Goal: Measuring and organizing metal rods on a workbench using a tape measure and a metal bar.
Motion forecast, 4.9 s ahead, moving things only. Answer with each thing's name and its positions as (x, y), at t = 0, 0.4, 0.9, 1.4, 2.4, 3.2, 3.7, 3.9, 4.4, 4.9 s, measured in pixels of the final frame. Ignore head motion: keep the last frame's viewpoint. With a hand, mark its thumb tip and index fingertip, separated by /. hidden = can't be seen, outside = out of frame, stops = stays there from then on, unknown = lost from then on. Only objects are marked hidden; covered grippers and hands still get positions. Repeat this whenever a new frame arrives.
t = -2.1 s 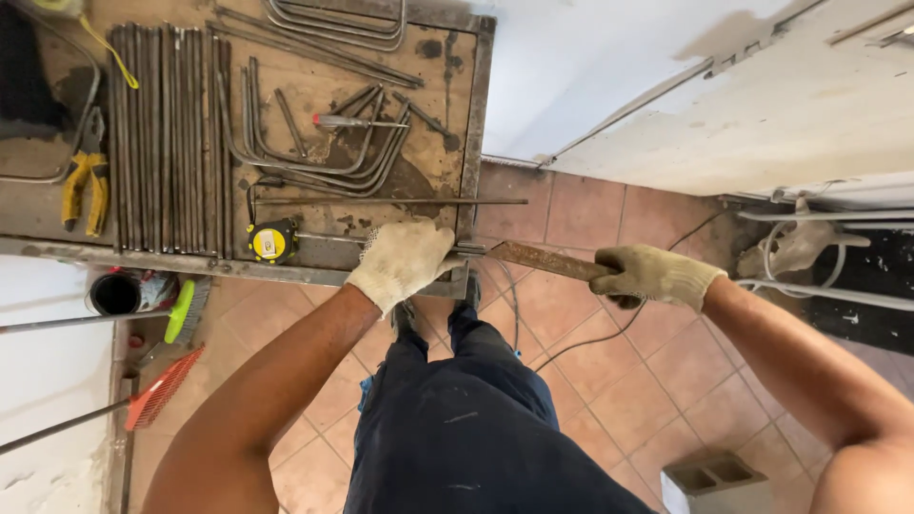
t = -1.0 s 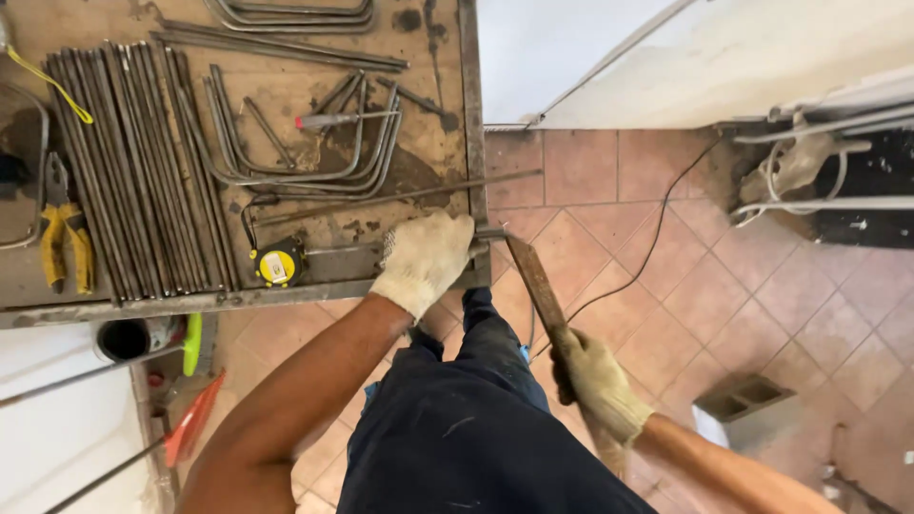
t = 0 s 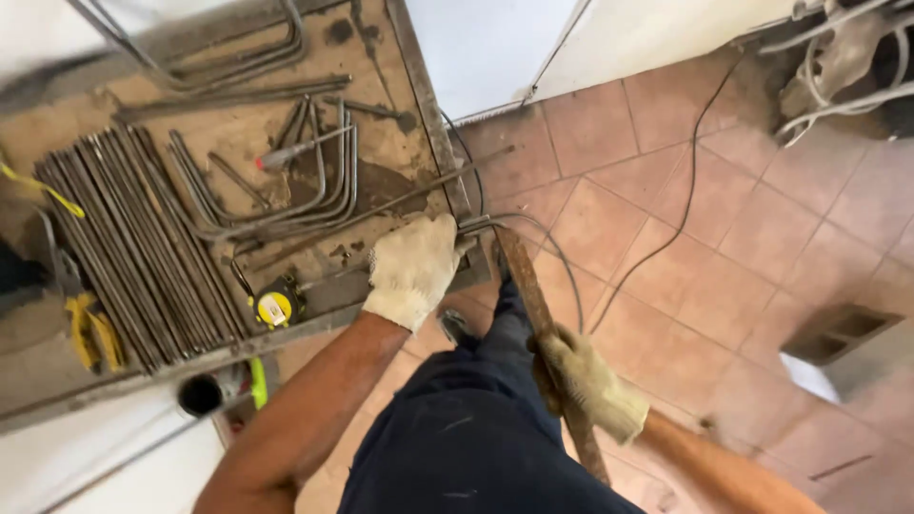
rusty square metal tube: (553, 354) (548, 367) (554, 366) (599, 448) (554, 365) (541, 376) (559, 399) (643, 476) (676, 323) (417, 159)
thin steel rod: (428, 241) (437, 253) (435, 255) (431, 246) (435, 259) (438, 250) (447, 252) (450, 257) (482, 248) (371, 190)
left hand: (467, 253)/(439, 246) (465, 256)/(443, 248) (465, 255)/(444, 250) (476, 247)/(442, 246) (465, 258)/(445, 254) (467, 250)/(443, 251) (481, 261)/(452, 254) (488, 255)/(454, 260) (511, 254)/(479, 257) (398, 262)/(412, 242)
right hand: (541, 333)/(530, 336) (537, 345)/(526, 353) (547, 346)/(539, 339) (592, 434)/(579, 440) (540, 349)/(534, 340) (532, 352)/(517, 355) (552, 388)/(544, 369) (630, 460)/(618, 466) (679, 327)/(666, 315) (402, 200)/(391, 175)

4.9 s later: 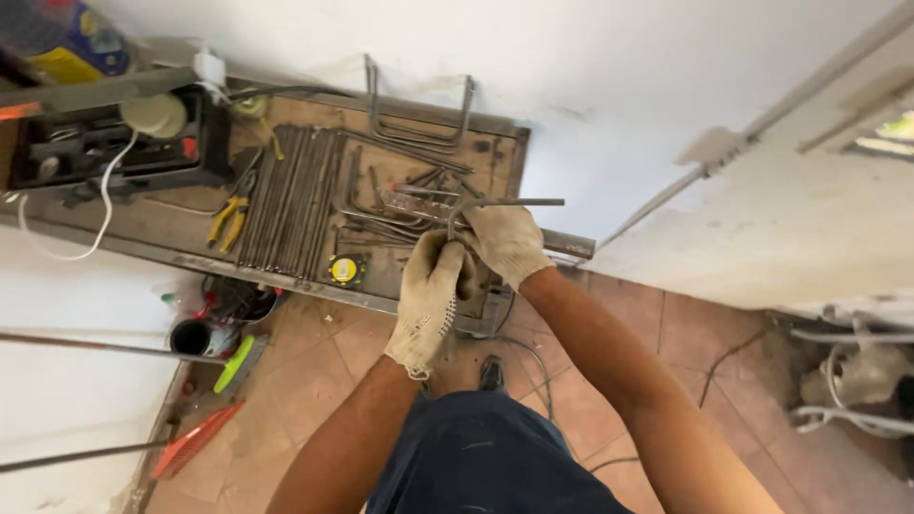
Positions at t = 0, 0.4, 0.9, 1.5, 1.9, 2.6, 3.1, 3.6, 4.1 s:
rusty square metal tube: (488, 226) (465, 221) stops
thin steel rod: (460, 214) (445, 242) (494, 293) stops
yellow and black tape measure: (346, 270) (346, 270) (346, 270) (346, 270) (346, 270) (351, 266) (377, 270) (465, 317) (495, 353)
left hand: (457, 246)/(468, 246) (424, 211)/(428, 207) (459, 283)/(465, 278) (411, 260)/(414, 264) (428, 284)/(429, 282) (367, 273)/(353, 251) (388, 284)/(381, 250) (460, 343)/(472, 292) (504, 358)/(515, 333)
right hand: (468, 239)/(470, 223) (460, 284)/(450, 275) (530, 301)/(534, 296) (526, 302)/(530, 299) (524, 301)/(530, 299) (525, 301)/(530, 295) (532, 295)/(541, 274) (444, 328)/(461, 273) (503, 364)/(502, 348)

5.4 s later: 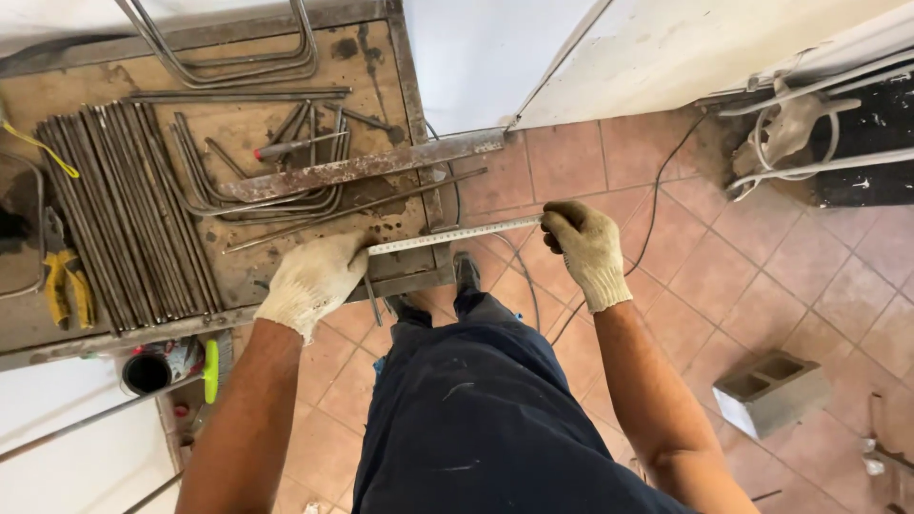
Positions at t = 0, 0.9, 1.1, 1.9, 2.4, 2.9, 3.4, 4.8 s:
yellow and black tape measure: (347, 257) (353, 249) (353, 248) (353, 241) stops
left hand: (366, 250)/(367, 251) (374, 244)/(373, 243) (373, 243)/(374, 244) (370, 234)/(371, 239) (370, 234)/(370, 240) (374, 237)/(370, 241) (367, 238)/(371, 235) (382, 238)/(373, 234)
right hand: (543, 214)/(546, 209) (537, 206)/(535, 208) (536, 208)/(535, 209) (538, 206)/(536, 206) (536, 205)/(535, 202) (536, 205)/(536, 203) (533, 206)/(534, 206) (545, 196)/(546, 185)

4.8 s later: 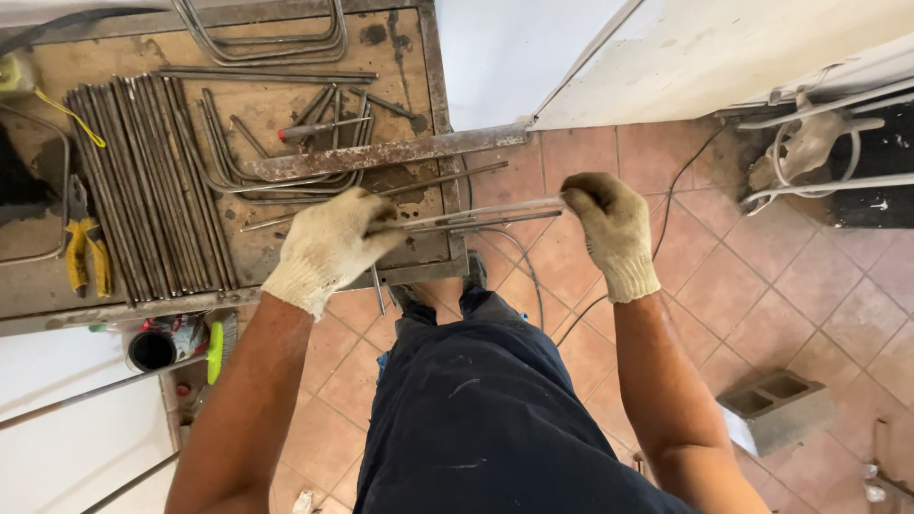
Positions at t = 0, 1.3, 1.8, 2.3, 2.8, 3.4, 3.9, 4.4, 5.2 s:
rusty square metal tube: (388, 153) (388, 153) (393, 150) (499, 258) (505, 249) (510, 252) (663, 299) (622, 229) (615, 219)
thin steel rod: (450, 227) (434, 226) (427, 232) (438, 236) (439, 237) (429, 240) (441, 239) (451, 231) (437, 230)
yellow and black tape measure: (374, 226) (298, 256) stops
left hand: (404, 224)/(394, 220) (398, 229)/(385, 248) (401, 228)/(388, 247) (395, 235)/(388, 241) (403, 237)/(391, 240) (403, 237)/(392, 243) stops
right hand: (567, 191)/(569, 179) (474, 217)/(484, 219) (441, 175)/(446, 141) (497, 307)/(505, 249) (491, 292)/(499, 272) (502, 279)/(503, 264) (676, 329)/(680, 334) (654, 252)/(668, 249) (628, 227)/(639, 240)

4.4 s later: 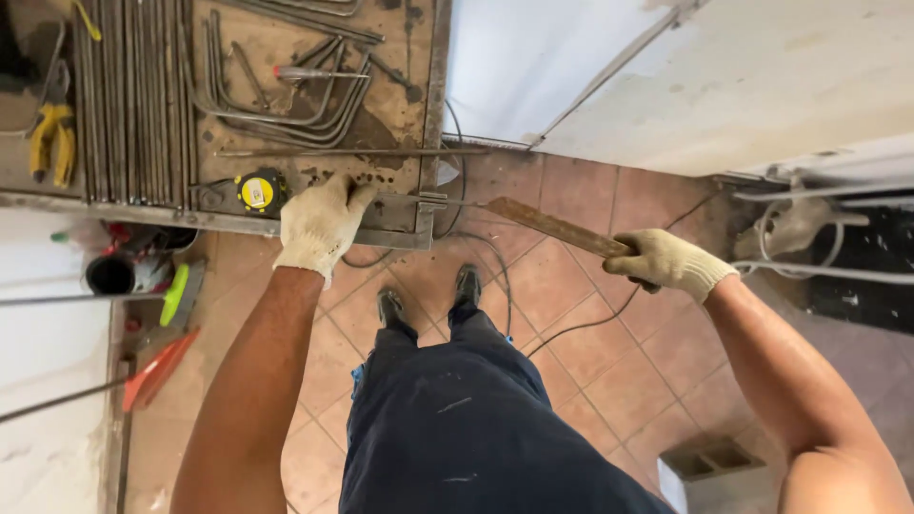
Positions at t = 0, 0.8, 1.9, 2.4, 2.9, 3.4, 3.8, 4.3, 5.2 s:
rusty square metal tube: (578, 237) (575, 227) (475, 330) (454, 323) (486, 446) (524, 368) (546, 245) (530, 162) (403, 143)
thin steel rod: (411, 197) (400, 197) (394, 197) (398, 200) (394, 210) (399, 202) (394, 198) (439, 200) (391, 183)
left hand: (371, 184)/(350, 199) (377, 191)/(347, 200) (375, 193)/(343, 208) (372, 195)/(342, 205) (353, 187)/(350, 197) (349, 183)/(349, 189) (309, 232)/(316, 211) (407, 189)/(379, 210) (333, 222)/(338, 228)
right hand: (604, 266)/(618, 267) (585, 236)/(593, 252) (465, 319)/(455, 364) (438, 347)/(433, 359) (475, 464)/(464, 485) (508, 397)/(495, 401) (547, 272)/(536, 279) (522, 177)/(522, 191) (392, 163)/(412, 123)

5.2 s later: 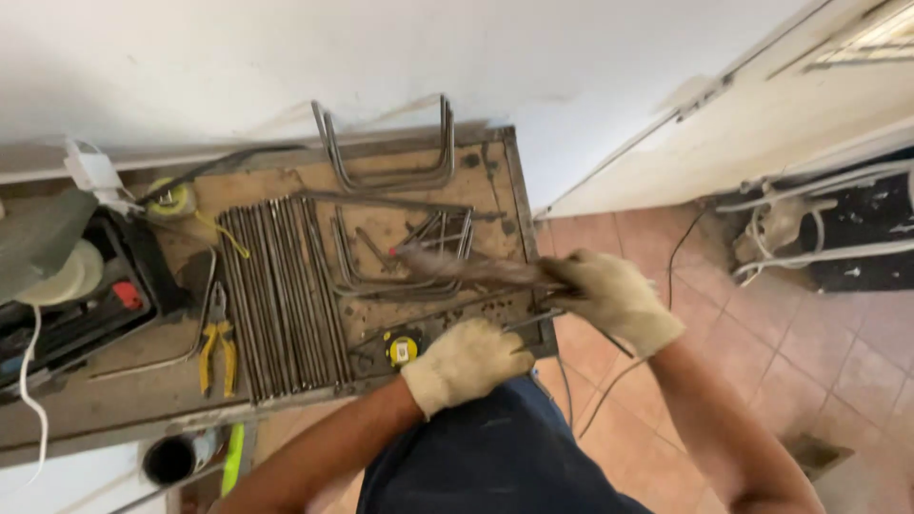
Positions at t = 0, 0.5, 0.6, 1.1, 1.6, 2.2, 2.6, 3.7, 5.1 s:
rusty square metal tube: (507, 271) (454, 299) (448, 307) stops
thin steel rod: (543, 317) (545, 315) (543, 317) (512, 304) (402, 196) (399, 178) (401, 185) (402, 156) (399, 154)
bunch of U-shaped steel rods: (396, 177) (396, 177) (396, 177) (396, 177) (396, 177) (399, 172) (403, 180) (403, 151) (398, 147)
left hand: (507, 364)/(515, 368) (510, 331)/(500, 321) (500, 324)/(495, 317) (468, 295)/(473, 304) (356, 187)/(341, 191) (348, 168)/(331, 172) (356, 167)/(334, 169) (367, 138)/(348, 143) (337, 153)/(326, 141)
right hand: (545, 302)/(545, 264) (559, 269)/(539, 254) (615, 262)/(595, 253) (557, 271)/(554, 261) (453, 183)/(457, 177) (438, 163)/(461, 147) (432, 167)/(451, 155) (436, 151)/(457, 125) (471, 139)/(484, 118)

